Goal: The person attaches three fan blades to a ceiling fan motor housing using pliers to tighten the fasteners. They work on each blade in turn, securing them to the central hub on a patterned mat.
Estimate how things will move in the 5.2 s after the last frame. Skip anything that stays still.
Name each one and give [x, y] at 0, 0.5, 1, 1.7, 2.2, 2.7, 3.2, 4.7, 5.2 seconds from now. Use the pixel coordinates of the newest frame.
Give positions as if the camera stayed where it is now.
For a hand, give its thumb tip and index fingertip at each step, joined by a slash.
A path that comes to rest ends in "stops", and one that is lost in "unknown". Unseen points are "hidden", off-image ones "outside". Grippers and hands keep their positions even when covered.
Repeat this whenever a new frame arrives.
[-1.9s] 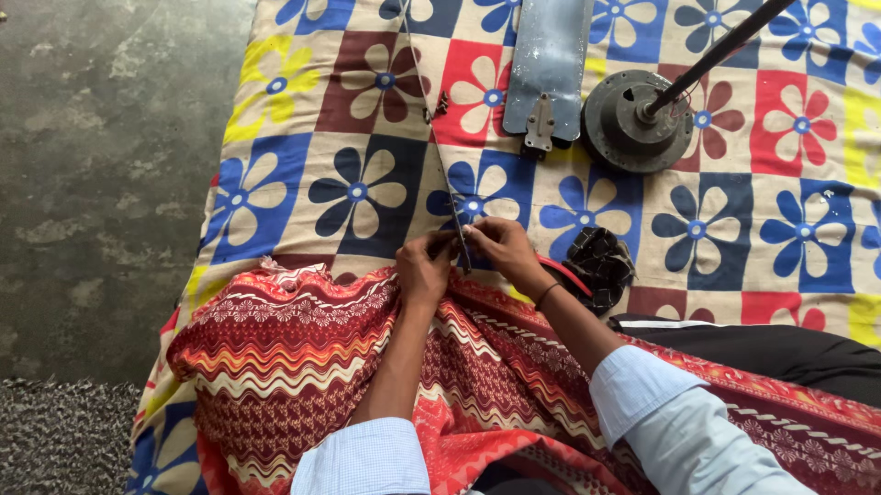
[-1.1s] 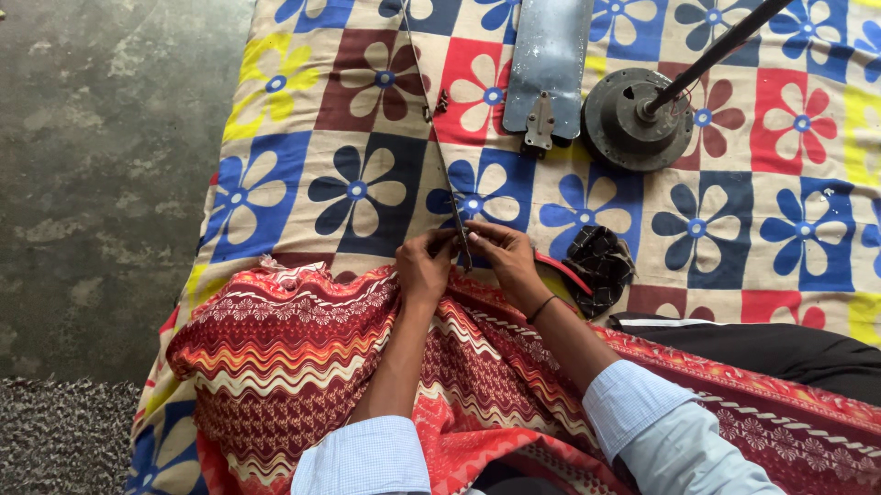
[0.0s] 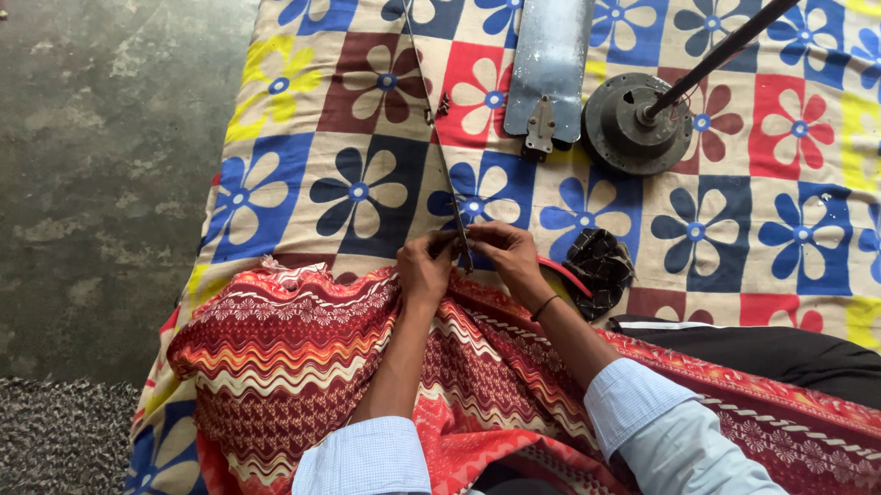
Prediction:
right hand: [473, 243]/[470, 228] [475, 241]/[469, 229] [473, 235]/[470, 232] [474, 236]/[466, 226] [475, 236]/[471, 223] [475, 239]/[471, 225] [474, 234]/[469, 228] [463, 224]/[472, 233] [469, 241]/[462, 234]

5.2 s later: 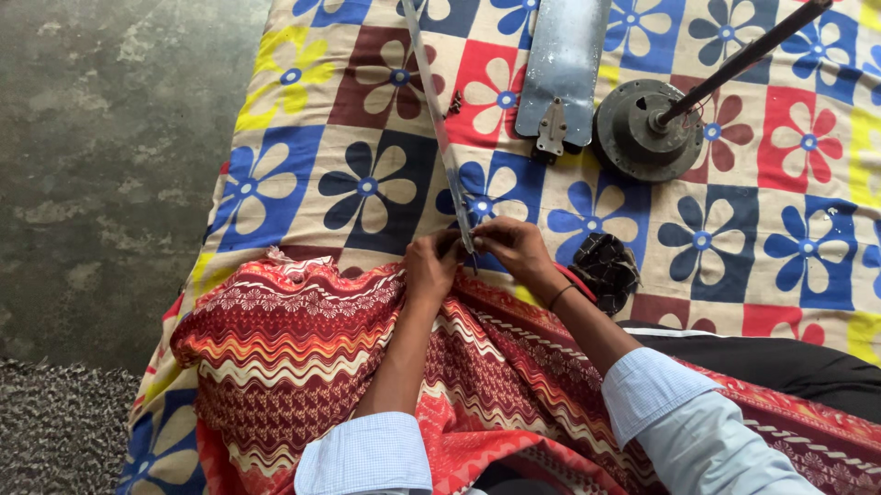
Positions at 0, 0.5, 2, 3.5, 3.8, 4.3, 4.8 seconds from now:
black fan blade with bracket: [438, 121] [437, 119] [438, 116] [361, 196] [375, 193] [375, 194] [366, 197]
fan motor housing with downrod: [647, 131] [647, 131] [647, 131] [647, 131] [651, 126] [640, 132] [638, 155]
left hand: [465, 238]/[462, 233] [468, 239]/[463, 233] [444, 200]/[463, 189] [476, 223]/[470, 215] stops
right hand: [478, 242]/[472, 235] [477, 234]/[479, 238] [501, 261]/[495, 212] [664, 131]/[657, 122] [686, 142]/[694, 152] [670, 132]/[659, 146] [647, 185]/[631, 186]

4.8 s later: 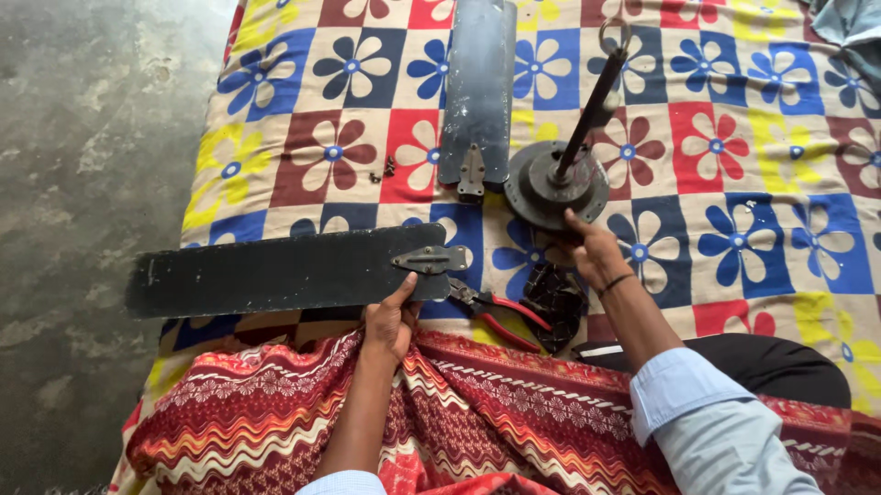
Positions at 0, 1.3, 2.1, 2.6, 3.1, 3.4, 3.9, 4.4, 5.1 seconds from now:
fan motor housing with downrod: [557, 184] [504, 240] [500, 231] stops
red-handled pliers: [496, 309] [496, 309] [563, 295] [619, 204] [569, 215] stops
black checked rag: [555, 302] hidden [594, 291] [621, 262] [600, 255] stops
small dark screw: hidden hidden hidden hidden hidden hidden [391, 182] [400, 195] [451, 221]
left hand: [413, 278]/[403, 266] [423, 279]/[417, 269] [435, 284]/[442, 293] [444, 267]/[440, 278] [390, 187]/[386, 178] [381, 189]/[375, 172] [368, 198]/[357, 187] [436, 285]/[443, 302] [417, 268]/[403, 260]
right hand: [569, 211]/[558, 214] [488, 332]/[530, 290] [586, 313]/[577, 273] [618, 222]/[627, 222] [459, 267]/[477, 279] [399, 183]/[393, 172] [394, 185]/[398, 182] [397, 195]/[399, 191] [453, 222]/[448, 216]

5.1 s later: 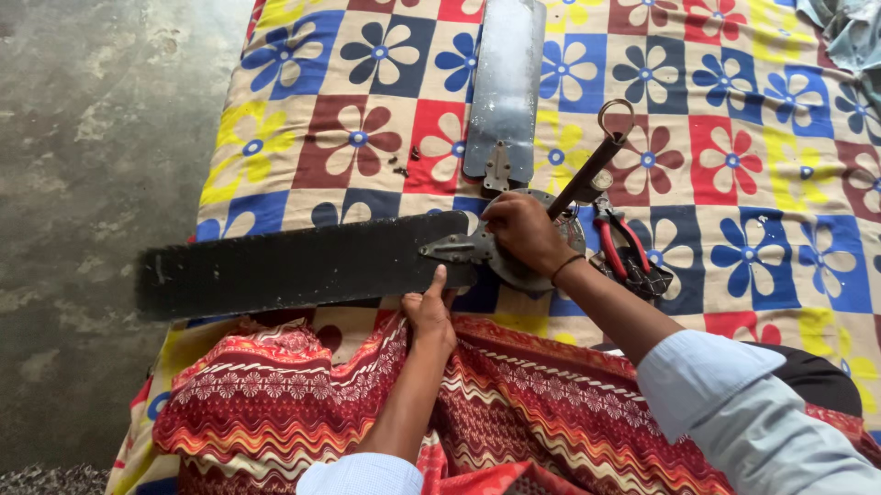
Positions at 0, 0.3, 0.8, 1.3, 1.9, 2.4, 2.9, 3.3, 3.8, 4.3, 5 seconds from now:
black fan blade with bracket: [314, 265] [273, 261] [295, 263] [294, 258] [288, 263] [292, 263] [297, 263] stops
right hand: [488, 225]/[483, 219] [496, 222]/[483, 219] [495, 222]/[487, 217] [498, 226]/[489, 220] [490, 227]/[483, 225] [489, 229]/[483, 230] [480, 233]/[491, 236] [482, 233]/[479, 232] [482, 227]/[491, 221] [492, 236]/[490, 233] [481, 235]/[500, 233]

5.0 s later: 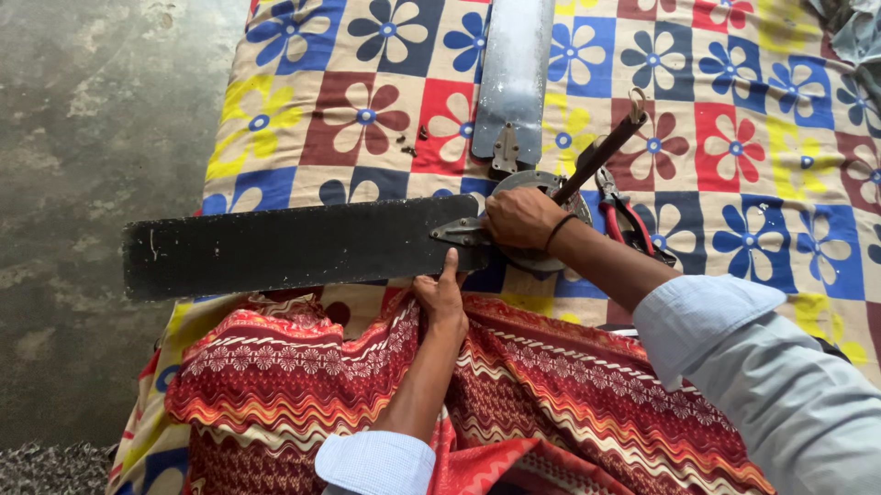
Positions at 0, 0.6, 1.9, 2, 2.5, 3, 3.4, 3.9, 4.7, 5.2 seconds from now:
black fan blade with bracket: [311, 246] [310, 245] [321, 242] [319, 240] [314, 240] [317, 239] [321, 224] [313, 206] [320, 216] [304, 190]
small dark screw: hidden hidden hidden hidden hidden hidden hidden hidden [413, 155] [478, 187]
left hand: [454, 249]/[433, 243] [451, 248]/[436, 242] [457, 247]/[442, 243] [458, 246]/[442, 243] [452, 246]/[436, 243] [452, 244]/[436, 239] [455, 239]/[441, 232] [453, 236]/[445, 229] [449, 237]/[439, 244] [447, 232]/[437, 222]
right hand: [489, 221]/[507, 220] [489, 220]/[507, 222] [496, 221]/[501, 220] [496, 216]/[507, 218] [495, 222]/[504, 219] [511, 268]/[521, 253] [507, 267]/[513, 246] [504, 268]/[511, 252] [416, 154]/[420, 150] [482, 194]/[475, 185]

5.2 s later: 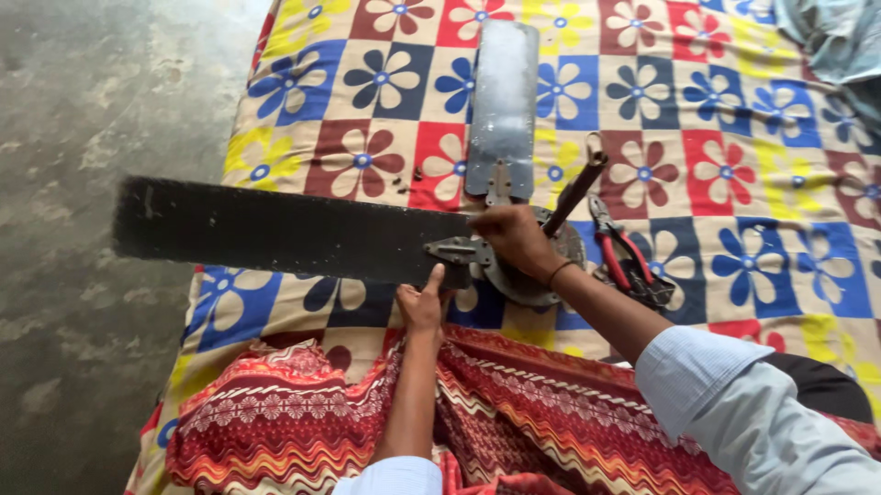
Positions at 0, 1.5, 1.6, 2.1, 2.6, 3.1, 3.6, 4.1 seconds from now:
black fan blade with bracket: [300, 232] [309, 236] [308, 234] [309, 239] [313, 237] [312, 237] [312, 240] [325, 245]
small dark screw: [471, 223] [486, 249] [488, 248] [487, 254] hidden hidden hidden hidden
right hand: [475, 229]/[467, 221] [497, 259]/[496, 257] [502, 259]/[500, 254] [490, 265]/[498, 257] [494, 260]/[512, 262] [491, 266]/[504, 261] [496, 257]/[508, 256] [509, 221]/[509, 219]

